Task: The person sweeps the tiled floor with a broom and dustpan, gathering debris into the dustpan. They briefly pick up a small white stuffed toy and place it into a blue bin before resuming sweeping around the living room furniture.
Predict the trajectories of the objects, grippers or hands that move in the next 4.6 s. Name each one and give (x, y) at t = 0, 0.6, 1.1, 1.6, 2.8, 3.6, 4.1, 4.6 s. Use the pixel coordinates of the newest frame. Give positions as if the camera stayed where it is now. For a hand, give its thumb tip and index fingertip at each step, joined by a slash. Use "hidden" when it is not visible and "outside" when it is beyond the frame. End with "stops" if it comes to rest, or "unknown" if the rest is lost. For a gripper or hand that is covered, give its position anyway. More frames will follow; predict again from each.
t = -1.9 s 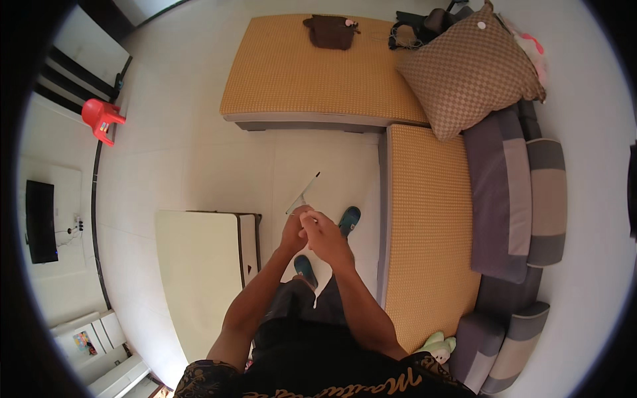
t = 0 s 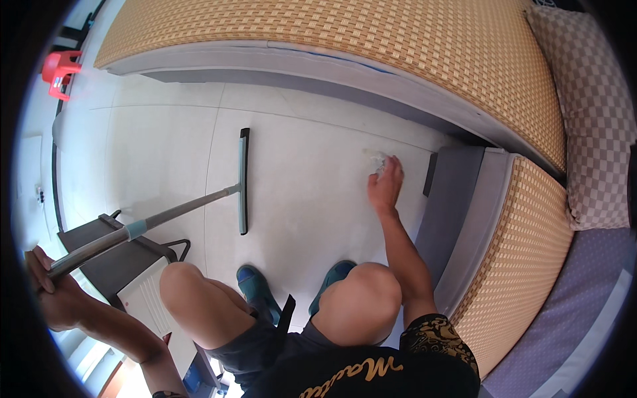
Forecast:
light blue squeegee broom: hidden (178, 210) (168, 215) (96, 241) hidden hidden outside outside
small white stuffed toy: (378, 162) (385, 164) (392, 174) (392, 195) hidden outside hidden outside
right hand: (378, 172)/(392, 157) (382, 164)/(388, 162) (386, 178)/(396, 178) (381, 198)/(385, 202) unknown

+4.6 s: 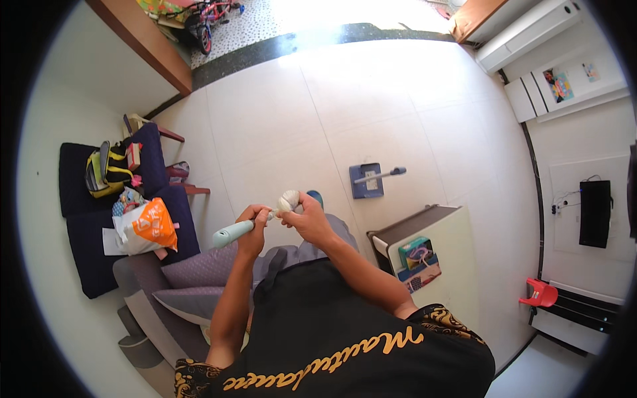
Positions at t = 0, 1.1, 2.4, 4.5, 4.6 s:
light blue squeegee broom: (249, 225) (354, 193) (348, 226) (331, 315) (330, 317)
small white stuffed toy: (289, 201) (417, 265) hidden hidden hidden
left hand: (265, 209)/(269, 211) (352, 179)/(347, 186) (341, 198)/(359, 196) (378, 153)/(375, 140) (379, 151)/(377, 139)
right hand: (281, 210)/(284, 203) (417, 259)/(415, 262) (332, 223)/(330, 221) (305, 294)/(303, 289) (306, 299)/(305, 293)

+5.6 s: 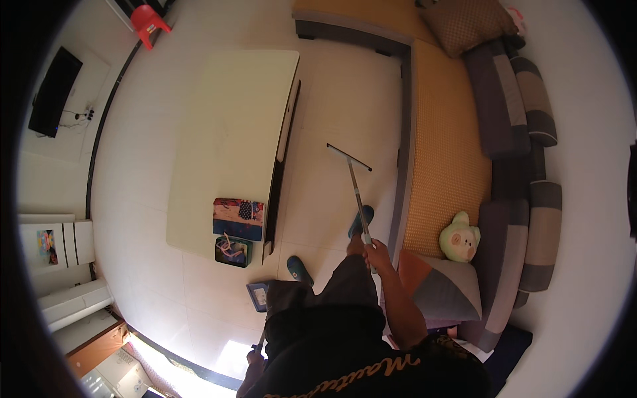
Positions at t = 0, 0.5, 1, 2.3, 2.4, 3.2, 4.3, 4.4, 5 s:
light blue squeegee broom: (357, 197) (385, 121) (378, 72) (324, 38) (316, 38) (337, 46) (327, 35) (330, 40) (315, 34)
blue long-handled dustpan: (259, 297) (293, 281) (315, 222) (325, 55) (324, 54) (311, 49) (321, 49) (321, 50) (316, 53)
left hand: (262, 344)/(261, 350) (297, 329)/(294, 337) (326, 286)/(322, 294) (357, 97)/(349, 102) (356, 93)/(348, 98) (344, 78)/(336, 81) (340, 81)/(333, 85) (340, 82)/(332, 85) (336, 88)/(329, 91)
right hand: (367, 245)/(367, 240) (394, 158)/(394, 155) (392, 97)/(391, 98) (374, 55)/(371, 55) (355, 50)/(351, 50) (384, 42)/(381, 45) (363, 45)/(362, 46) (368, 50)/(367, 52) (348, 45)/(347, 47)

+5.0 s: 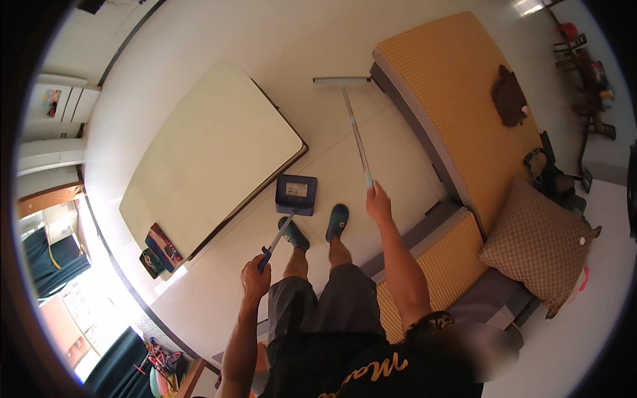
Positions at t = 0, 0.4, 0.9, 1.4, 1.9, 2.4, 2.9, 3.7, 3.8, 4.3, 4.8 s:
light blue squeegee broom: (355, 127) (357, 149) (328, 126) (333, 134) (384, 188) (373, 188) (384, 185) (379, 237) (395, 234) (404, 228) (391, 232)
blue long-handled dustpan: (296, 195) (293, 194) (296, 192) (294, 193) (301, 194) (298, 199) (298, 207) (312, 208) (312, 208) (311, 208) (303, 207)
left hand: (268, 265)/(264, 257) (271, 264)/(266, 255) (270, 263)/(265, 255) (272, 263)/(266, 255) (268, 262)/(263, 254) (270, 260)/(265, 251) (269, 257)/(269, 251) (276, 255)/(275, 250) (273, 255)/(273, 251) (271, 254)/(271, 250) (267, 258)/(268, 253)
right hand: (371, 188)/(375, 180) (379, 212)/(384, 204) (354, 190)/(358, 177) (376, 187)/(378, 177) (404, 261)/(408, 252) (370, 254)/(375, 249) (379, 252)/(382, 247) (357, 299)/(361, 296) (367, 295)/(372, 291) (374, 273)/(368, 274) (374, 291)/(367, 292)

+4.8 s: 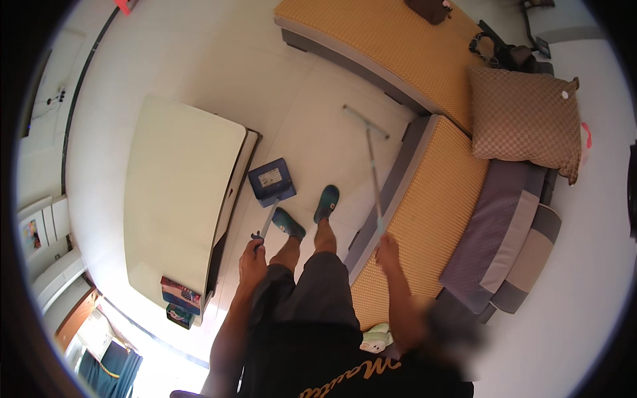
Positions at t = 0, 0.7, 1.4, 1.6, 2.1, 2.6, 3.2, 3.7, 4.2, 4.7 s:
light blue squeegee broom: (372, 167) (342, 203) (333, 188) (349, 212) (374, 166) (344, 248) (366, 214) (318, 272) (326, 192) (299, 252)
blue long-handled dustpan: (272, 182) (264, 184) (268, 198) (272, 199) (282, 199) (298, 209) (299, 232) (281, 237) (257, 245) (239, 237)
left hand: (262, 248)/(261, 243) (263, 247)/(262, 242) (263, 280)/(261, 273) (258, 290)/(258, 283) (248, 282)/(249, 275) (249, 268)/(249, 261) (239, 292)/(238, 284) (227, 289)/(228, 283) (217, 302)/(219, 295) (211, 294)/(212, 287)
right hand: (385, 233)/(379, 237) (358, 268)/(355, 272) (369, 256)/(372, 255) (384, 278)/(385, 278) (373, 225)/(368, 229) (342, 309)/(340, 307) (343, 265)/(342, 266) (296, 321)/(291, 323) (312, 246)/(312, 250) (296, 327)/(298, 327)

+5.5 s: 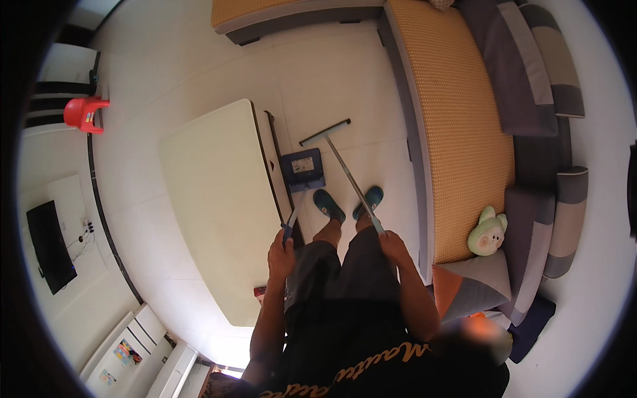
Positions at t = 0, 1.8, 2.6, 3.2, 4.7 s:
light blue squeegee broom: (349, 176) (385, 215) (316, 164) (351, 203) (325, 218)
blue long-handled dustpan: (304, 170) (334, 217) (322, 230) (317, 247) (352, 276)
left hand: (289, 239)/(282, 230) (305, 290)/(296, 284) (317, 297)/(306, 288) (332, 311)/(320, 300) (364, 344)/(353, 339)
right hand: (381, 230)/(381, 232) (407, 273)/(408, 274) (348, 209)/(349, 213) (401, 249)/(401, 255) (372, 247)/(376, 246)

